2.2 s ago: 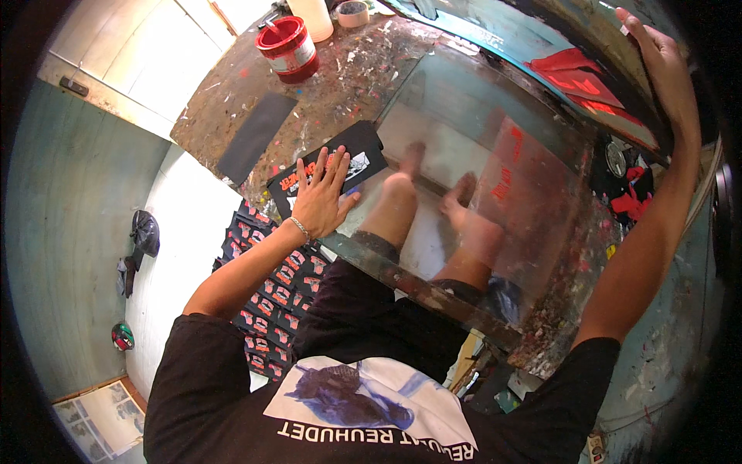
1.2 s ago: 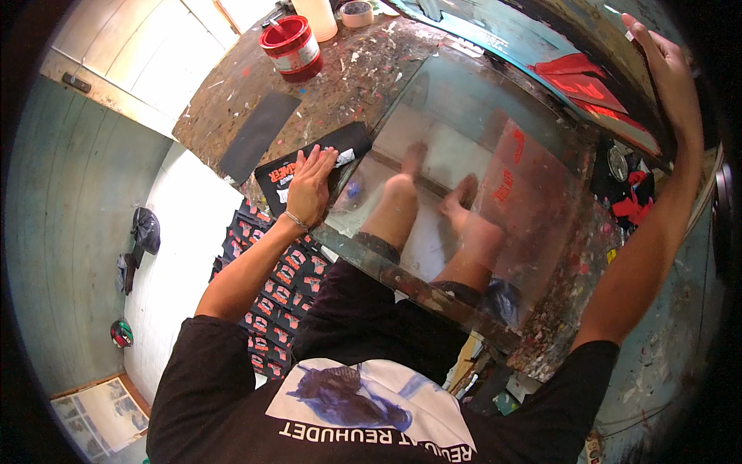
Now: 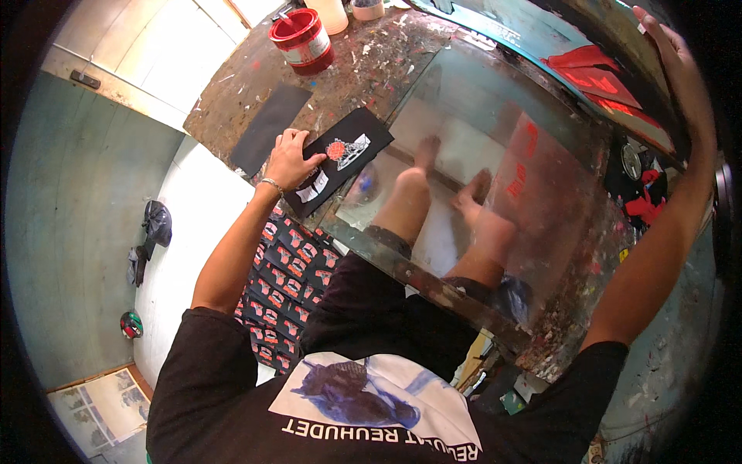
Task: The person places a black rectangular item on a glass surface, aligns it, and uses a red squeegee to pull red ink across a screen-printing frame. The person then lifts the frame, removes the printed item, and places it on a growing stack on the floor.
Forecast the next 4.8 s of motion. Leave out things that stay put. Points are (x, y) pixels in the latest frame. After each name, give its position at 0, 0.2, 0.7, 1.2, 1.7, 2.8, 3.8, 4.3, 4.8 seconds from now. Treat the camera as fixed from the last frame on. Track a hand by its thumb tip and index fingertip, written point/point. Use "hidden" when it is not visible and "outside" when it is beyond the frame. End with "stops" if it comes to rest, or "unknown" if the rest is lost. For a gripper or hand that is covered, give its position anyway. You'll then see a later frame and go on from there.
stack of black printed fabric pieces: (334, 161) (334, 161) (343, 164) (346, 173) (352, 168) (358, 156) (355, 152) stops
left hand: (321, 154)/(306, 130) (323, 158)/(308, 143) (320, 177)/(324, 163) (342, 179)/(344, 173) (345, 172)/(350, 154) (356, 166)/(375, 142) (366, 176)/(382, 149) (366, 188)/(386, 159) (368, 177)/(386, 156)
right hand: (647, 23)/(639, 13) (646, 23)/(641, 14) (636, 6)/(659, 49) stops

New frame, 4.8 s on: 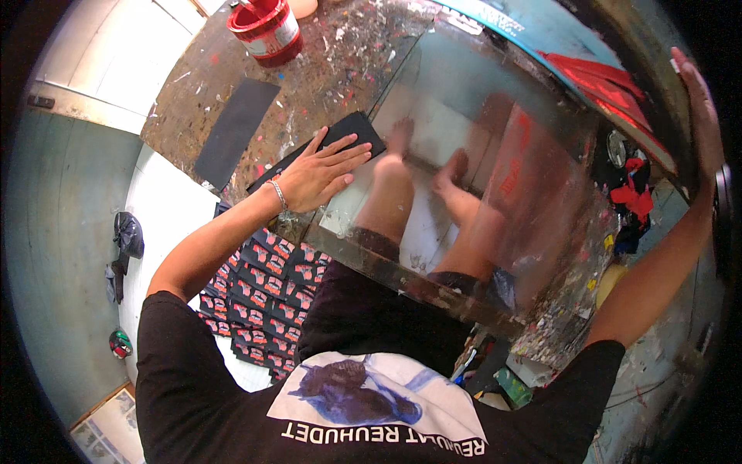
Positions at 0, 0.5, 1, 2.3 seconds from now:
stack of black printed fabric pieces: (328, 148) (322, 161) (311, 174) (478, 148)
wooden screen-printing frame: (556, 44) (556, 42) (559, 40) (605, 70)
left hand: (349, 179)/(367, 154) (342, 158)/(304, 117) (320, 138)/(310, 140) (469, 110)/(468, 115)

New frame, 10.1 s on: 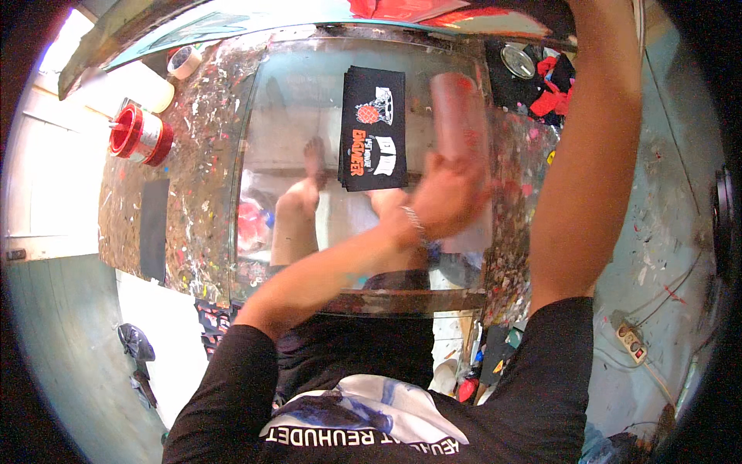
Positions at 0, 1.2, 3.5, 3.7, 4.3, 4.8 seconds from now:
black printed fabric piece: hidden hidden (354, 155) (352, 130) (282, 231) (267, 269)
wooden screen-printing frame: (325, 6) (319, 135) (305, 50) (300, 35) (372, 5) hidden
small ink squeegee: hidden (378, 182) (423, 17) hidden hidden hidden
transparent film sheet with red print: (459, 137) (430, 154) stops
left hand: (469, 189)/(470, 163) (317, 247)/(302, 222) (303, 161)/(276, 114) (340, 180)/(332, 152) (271, 302)/(253, 277) (260, 321)/(265, 318)
right hand: outside (391, 180)/(383, 169) (353, 38)/(435, 31) outside outside unknown

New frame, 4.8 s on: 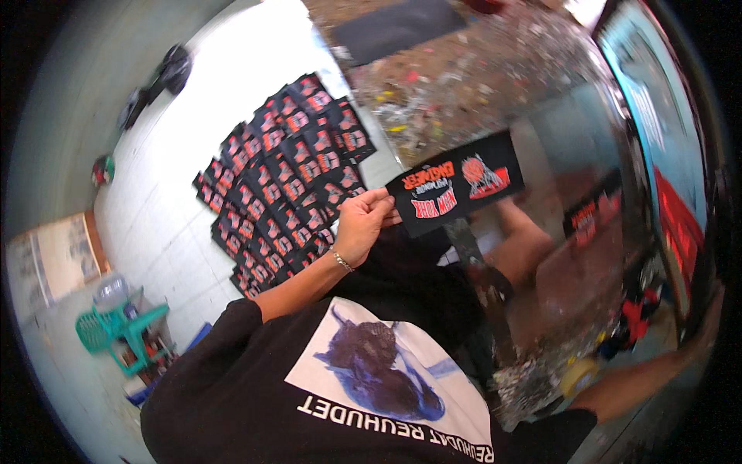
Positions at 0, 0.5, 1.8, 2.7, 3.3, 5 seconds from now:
stack of black printed fabric pieces: (594, 211) (594, 211) (594, 211) (611, 231) (610, 226) (634, 245)
black printed fabric piece: (456, 182) (274, 177) (332, 195) hidden hidden hidden
wooden screen-printing frame: hidden hidden (683, 161) (704, 202) (705, 218) hidden
left hand: (386, 197)/(390, 200) (262, 213)/(261, 211) (353, 217)/(353, 220) (550, 216)/(578, 223) (543, 212)/(574, 202) (545, 215)/(578, 203)

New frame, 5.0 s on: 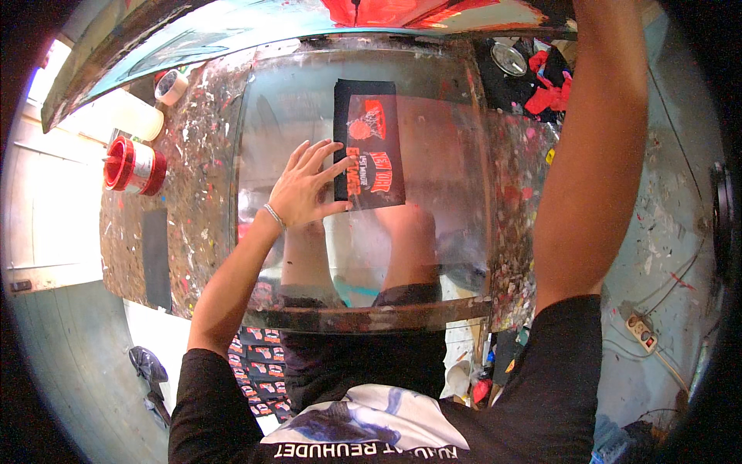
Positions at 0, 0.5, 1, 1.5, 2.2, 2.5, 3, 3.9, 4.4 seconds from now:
wooden screen-printing frame: hidden hidden (292, 18) (317, 145) (324, 150) (318, 151) (322, 147) (320, 148) (297, 143)
small ink squeegee: hidden hidden hidden (389, 230) (382, 220) (382, 193) (385, 110) (378, 227) (381, 199)
transparent film sheet with red print: (412, 160) (412, 160) (464, 145) (493, 171) stops
left hand: (349, 206)/(354, 159) (348, 207)/(353, 155) (485, 209)/(483, 178) (305, 263)/(283, 235) (329, 271)/(302, 246) (328, 269)/(303, 242) (330, 267)/(306, 240) (329, 265)/(301, 243) (299, 243)/(251, 190)

